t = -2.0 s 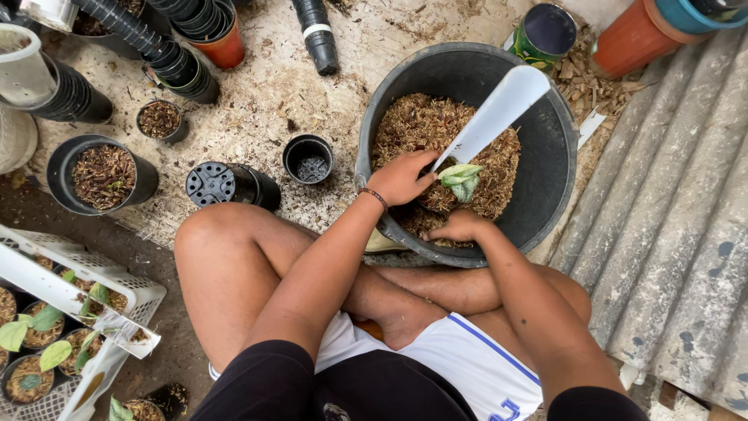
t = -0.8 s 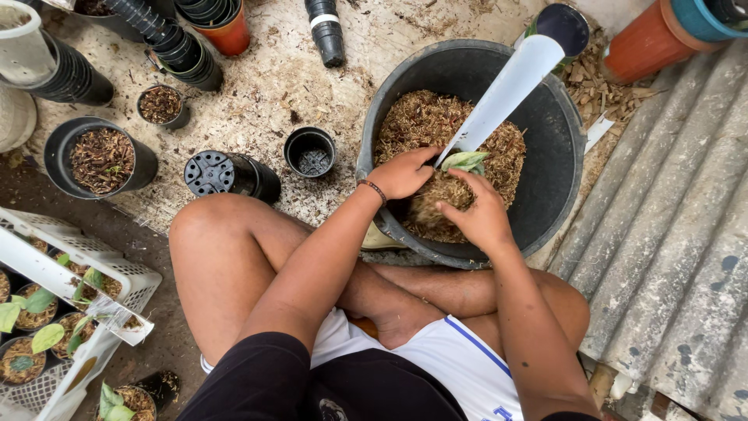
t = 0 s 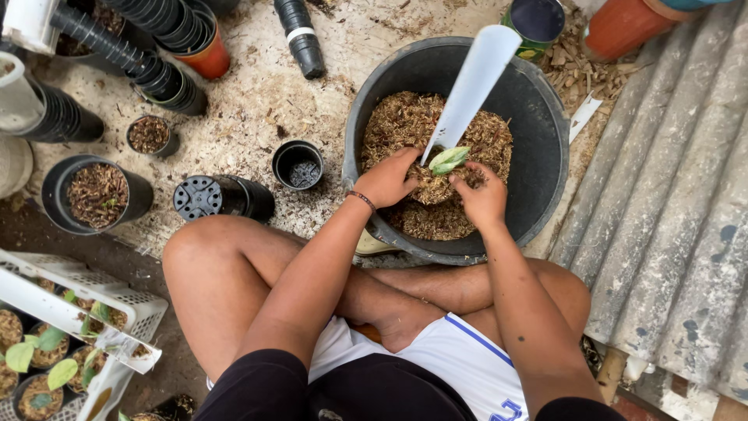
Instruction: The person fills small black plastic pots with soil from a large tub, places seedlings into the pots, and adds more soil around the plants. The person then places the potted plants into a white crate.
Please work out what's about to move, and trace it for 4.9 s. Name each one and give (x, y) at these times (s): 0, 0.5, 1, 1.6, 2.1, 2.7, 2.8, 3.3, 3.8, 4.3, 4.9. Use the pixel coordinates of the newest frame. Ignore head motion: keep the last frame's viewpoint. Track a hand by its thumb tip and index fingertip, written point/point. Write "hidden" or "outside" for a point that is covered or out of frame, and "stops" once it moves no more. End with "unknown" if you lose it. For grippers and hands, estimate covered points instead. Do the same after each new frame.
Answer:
black pot with seedling and white support: (432, 184) (431, 184) (428, 183) (432, 184) (434, 187) (438, 192) (438, 192) (438, 186) (438, 186) (447, 189) (444, 188)
left hand: (415, 183)/(420, 152) (413, 159)/(417, 146) (413, 145)/(415, 147) (416, 170)/(416, 158) (424, 189)/(421, 148) (431, 223)/(434, 146) (433, 221)/(433, 146) (428, 215)/(423, 144) (430, 214)/(429, 146) (431, 219)/(443, 154) (430, 216)/(437, 150)
right hand: (452, 179)/(465, 165) (454, 168)/(452, 158) (444, 169)/(434, 168) (449, 178)/(448, 171) (459, 178)/(453, 168) (462, 193)/(453, 176) (462, 199)/(455, 184) (426, 233)/(450, 223) (420, 231)/(436, 216) (483, 140)/(485, 133) (447, 157)/(437, 150)

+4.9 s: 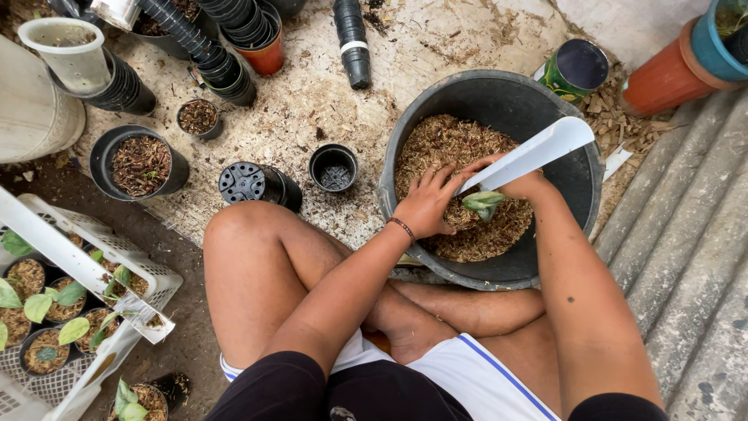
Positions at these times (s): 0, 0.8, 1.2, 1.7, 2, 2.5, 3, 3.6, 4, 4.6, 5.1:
left hand: (450, 235)/(468, 172) (450, 231)/(465, 161) (443, 208)/(460, 157) (442, 206)/(459, 173) (450, 218)/(461, 172) (462, 204)/(455, 176) (455, 197)/(458, 173) (452, 226)/(459, 175) (451, 224)/(452, 171) (439, 201)/(452, 169) (444, 203)/(443, 172)
right hand: (475, 180)/(465, 172) (478, 226)/(474, 216) (507, 192)/(502, 180) (470, 224)/(473, 196) (458, 222)/(482, 189) (455, 226)/(474, 189) (498, 185)/(480, 180) (494, 179)/(474, 187) (511, 183)/(483, 177) (473, 213)/(486, 190) (464, 219)/(488, 184)

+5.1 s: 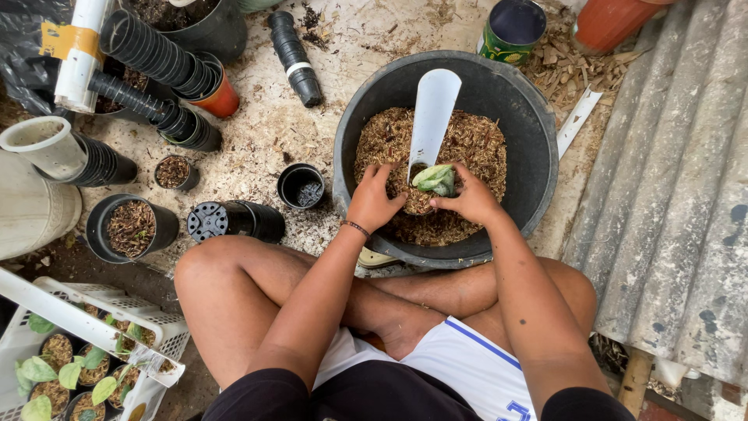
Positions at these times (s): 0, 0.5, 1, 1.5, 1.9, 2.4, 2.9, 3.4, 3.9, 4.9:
left hand: (403, 196)/(393, 167) (395, 183)/(391, 171) (390, 182)/(388, 162) (395, 190)/(393, 166) (384, 181)/(389, 164) (395, 193)/(393, 167) (393, 192)/(392, 167) (395, 192)/(393, 166) (395, 194)/(393, 166) (400, 204)/(394, 162)
right hand: (430, 205)/(446, 165) (438, 193)/(445, 158) (447, 183)/(448, 165) (443, 197)/(448, 175) (449, 187)/(449, 175) (455, 194)/(453, 184) (486, 201)/(476, 203) (436, 217)/(463, 177) (415, 214)/(449, 175) (431, 200)/(435, 178)

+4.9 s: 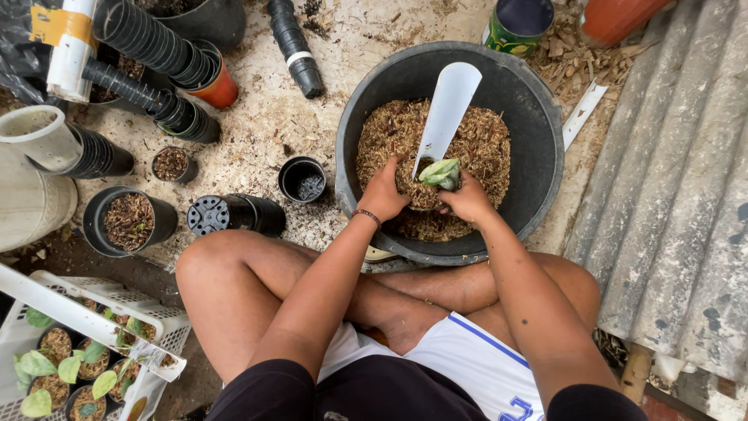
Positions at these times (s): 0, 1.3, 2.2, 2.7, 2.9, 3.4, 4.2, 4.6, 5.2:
black pot with seedling and white support: (424, 186) (424, 191) (422, 190) (426, 191) (426, 190) (419, 182) (427, 168) (440, 164) (431, 173)
left hand: (408, 200)/(402, 158) (400, 173)/(397, 165) (385, 164)/(391, 171) (407, 179)/(413, 164) (408, 179)/(415, 168) (398, 172)/(394, 163) (396, 159)/(394, 149) (405, 147)/(408, 136) (406, 139)/(413, 127)
right hand: (439, 196)/(442, 174) (451, 184)/(451, 167) (448, 184)/(448, 166) (449, 183)/(446, 165) (449, 180)/(446, 164) (452, 187)/(469, 160) (444, 193)/(454, 151) (423, 209)/(454, 155) (432, 222)/(438, 169)

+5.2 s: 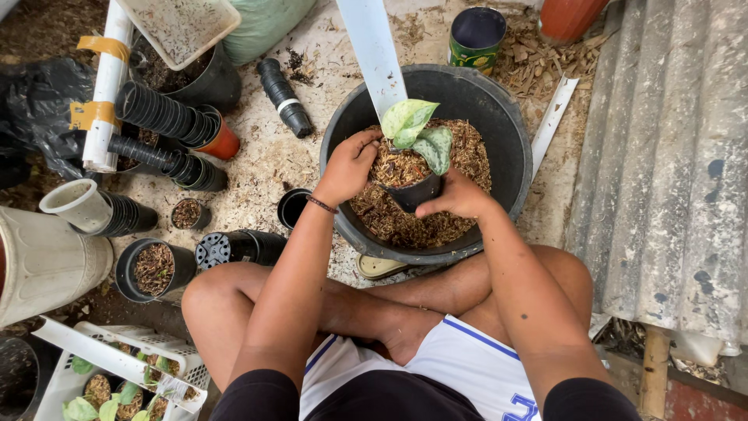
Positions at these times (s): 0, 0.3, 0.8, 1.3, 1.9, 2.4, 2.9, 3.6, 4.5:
black pot with seedling and white support: (409, 170) (407, 177) (415, 175) (355, 151) (151, 279) outside outside outside outside
left hand: (377, 141)/(383, 130) (378, 147)/(386, 140) (386, 143)/(397, 133) (318, 125)/(319, 116) (74, 316)/(68, 298) outside outside outside outside
right hand: (420, 214)/(420, 168) (440, 186)/(426, 172) (449, 161)/(400, 180) (434, 188)/(437, 190) (451, 217)/(450, 215) (446, 242)/(447, 240) (442, 246)/(443, 244) (437, 246)/(439, 241) (444, 243)/(446, 237)

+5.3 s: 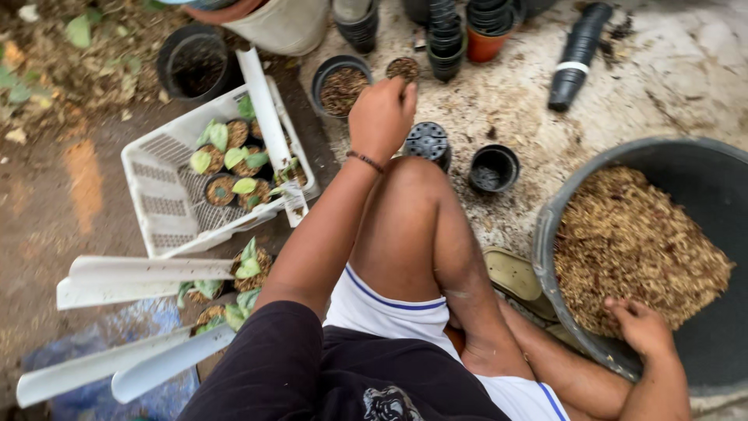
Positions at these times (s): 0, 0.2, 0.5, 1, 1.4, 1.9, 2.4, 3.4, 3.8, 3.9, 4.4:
empty small black plastic pot: (493, 170) (493, 170) (494, 139) (520, 114) (505, 149) (703, 328) outside outside outside outside outside
left hand: (414, 94)/(404, 101) (521, 120)/(518, 107) (504, 159)/(501, 154) (504, 97)/(504, 106) (500, 126)/(497, 125) (722, 259)/(731, 279) outside outside outside outside outside
right hand: (605, 298)/(607, 306) (619, 292)/(618, 295) (610, 270)/(612, 264) (610, 269)/(614, 262) (618, 278)/(623, 273) outside/(729, 341) outside outside outside outside outside

